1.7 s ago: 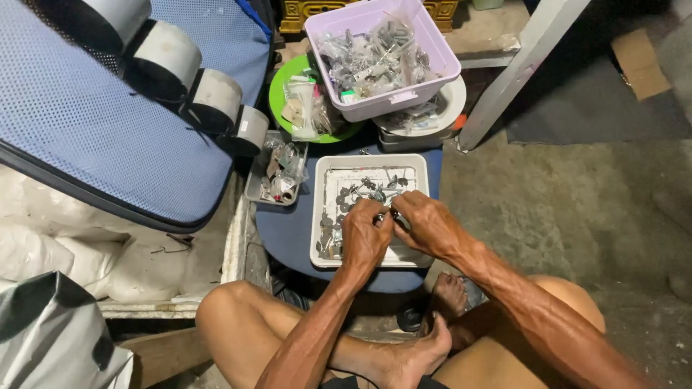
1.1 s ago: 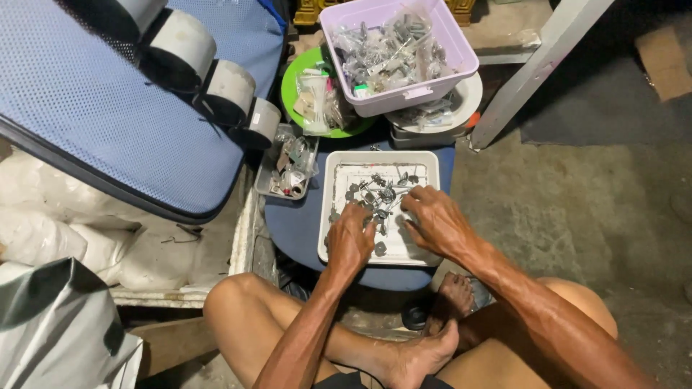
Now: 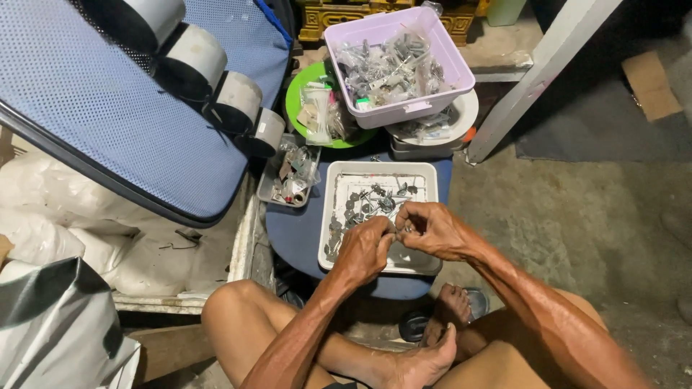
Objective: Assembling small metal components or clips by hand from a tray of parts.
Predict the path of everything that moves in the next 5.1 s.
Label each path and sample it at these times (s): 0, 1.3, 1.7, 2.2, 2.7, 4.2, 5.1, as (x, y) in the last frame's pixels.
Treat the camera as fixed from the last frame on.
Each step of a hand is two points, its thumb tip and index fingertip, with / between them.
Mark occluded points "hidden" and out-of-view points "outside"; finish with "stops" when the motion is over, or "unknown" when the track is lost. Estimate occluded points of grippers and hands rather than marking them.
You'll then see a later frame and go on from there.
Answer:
left hand: (391, 241)/(389, 241) (388, 228)/(386, 220) (386, 216)/(382, 204) (403, 215)/(400, 203) (374, 211)/(366, 211) (388, 213)/(385, 204) (386, 205)/(385, 205)
right hand: (403, 236)/(397, 228) (406, 210)/(387, 207) (403, 205)/(400, 207) (406, 211)/(405, 211) (409, 217)/(410, 216) (389, 210)/(379, 195) (401, 206)/(406, 209)

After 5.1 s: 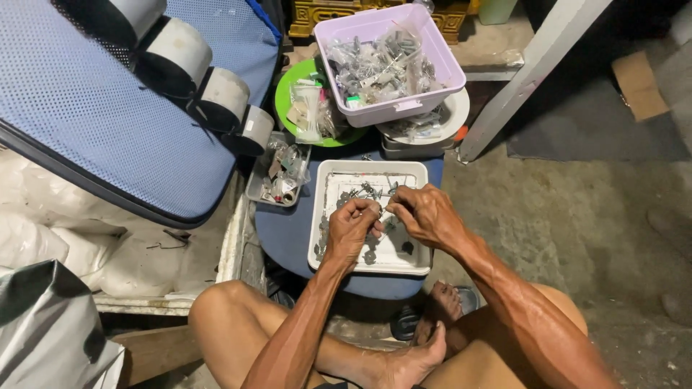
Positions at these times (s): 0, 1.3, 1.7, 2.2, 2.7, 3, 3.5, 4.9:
left hand: (378, 206)/(377, 206) (350, 201)/(348, 195) (378, 214)/(382, 210) (385, 209)/(392, 211) (384, 205)/(389, 208) (392, 203)/(387, 197) (373, 192)/(371, 179) (365, 189)/(362, 189)
right hand: (393, 207)/(398, 210) (382, 216)/(372, 212) (389, 204)/(385, 201) (395, 207)/(391, 202) (392, 202)/(391, 199) (392, 199)/(387, 190) (395, 204)/(394, 206) (404, 209)/(401, 201)

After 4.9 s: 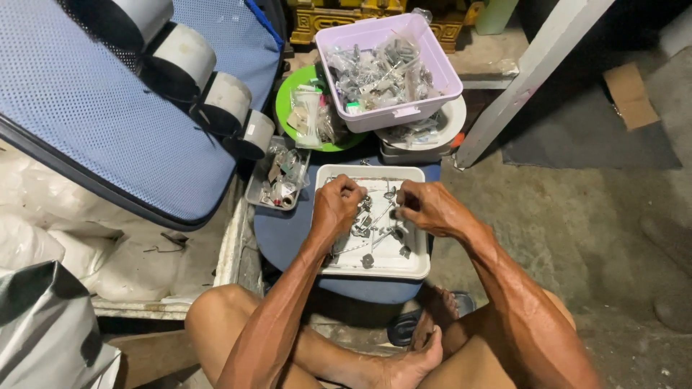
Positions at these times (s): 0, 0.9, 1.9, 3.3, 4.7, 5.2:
left hand: (364, 192)/(361, 193) (364, 208)/(368, 210) (377, 208)/(385, 205) (361, 193)/(359, 178) (382, 200)/(387, 197) (387, 202)/(389, 197)
right hand: (403, 213)/(400, 205) (396, 209)/(390, 200) (392, 202)/(385, 197) (394, 211)/(399, 216) (392, 194)/(388, 179) (393, 193)/(387, 182)

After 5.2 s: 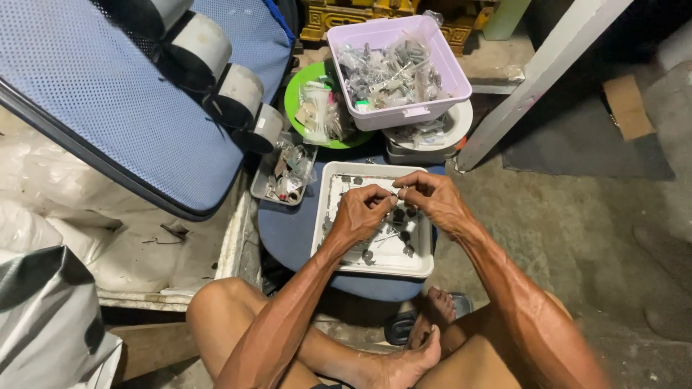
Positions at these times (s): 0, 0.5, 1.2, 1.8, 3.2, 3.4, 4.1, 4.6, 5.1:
small dark gray washer: hidden hidden hidden hidden hidden hidden (363, 219) (367, 225) (388, 204)
left hand: (393, 202)/(395, 197) (381, 199)/(377, 193) (375, 201)/(380, 194) (391, 204)/(396, 203) (358, 208)/(360, 205) (368, 210)/(371, 209) (380, 214)/(384, 212) (385, 219)/(388, 215) (392, 203)/(388, 198)
right hand: (400, 193)/(394, 182) (420, 190)/(415, 180) (413, 203)/(410, 204) (403, 209)/(399, 201) (394, 220)/(391, 214) (388, 211)/(378, 193) (394, 218)/(393, 204) (394, 218)/(389, 210) (402, 208)/(399, 204)

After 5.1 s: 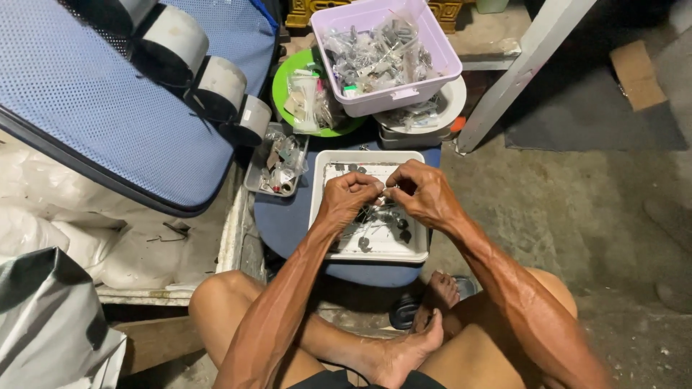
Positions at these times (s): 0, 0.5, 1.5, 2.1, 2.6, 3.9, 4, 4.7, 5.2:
thin silver metal pin: hidden hidden (371, 188) (389, 180) hidden hidden hidden hidden hidden
small dark gray washer: (377, 188) (334, 174) hidden hidden hidden hidden hidden hidden hidden
left hand: (381, 187)/(378, 182) (349, 174)/(350, 165) (373, 193)/(377, 190) (359, 185)/(358, 173) (359, 204)/(359, 203) (376, 204)/(379, 202) (377, 204)/(378, 201) (341, 193)/(347, 188) (338, 193)/(346, 185)
right hand: (392, 191)/(389, 187) (389, 206)/(389, 198) (376, 190)/(369, 183) (400, 173)/(398, 168) (382, 206)/(380, 198) (384, 201)/(383, 199) (384, 200)/(383, 199) (394, 203)/(391, 197) (395, 209)/(392, 206)

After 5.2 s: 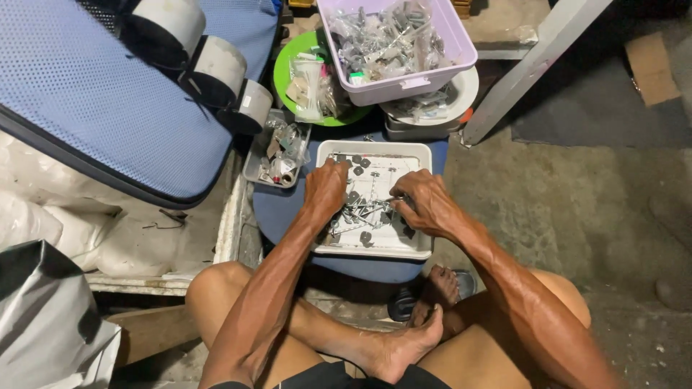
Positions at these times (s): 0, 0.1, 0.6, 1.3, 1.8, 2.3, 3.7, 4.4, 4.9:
left hand: (339, 185)/(348, 176) (342, 184)/(345, 183) (347, 210)/(348, 206) (360, 199)/(360, 196) (347, 192)/(351, 188) (350, 197)/(350, 193) (334, 186)/(341, 181) (360, 187)/(361, 186) (357, 189)/(359, 185)
right hand: (399, 205)/(396, 201) (396, 203)/(394, 199) (379, 216)/(372, 207) (384, 217)/(379, 210) (380, 215)/(375, 210) (383, 196)/(379, 194) (393, 193)/(380, 178) (383, 218)/(379, 214) (380, 201)/(373, 198)

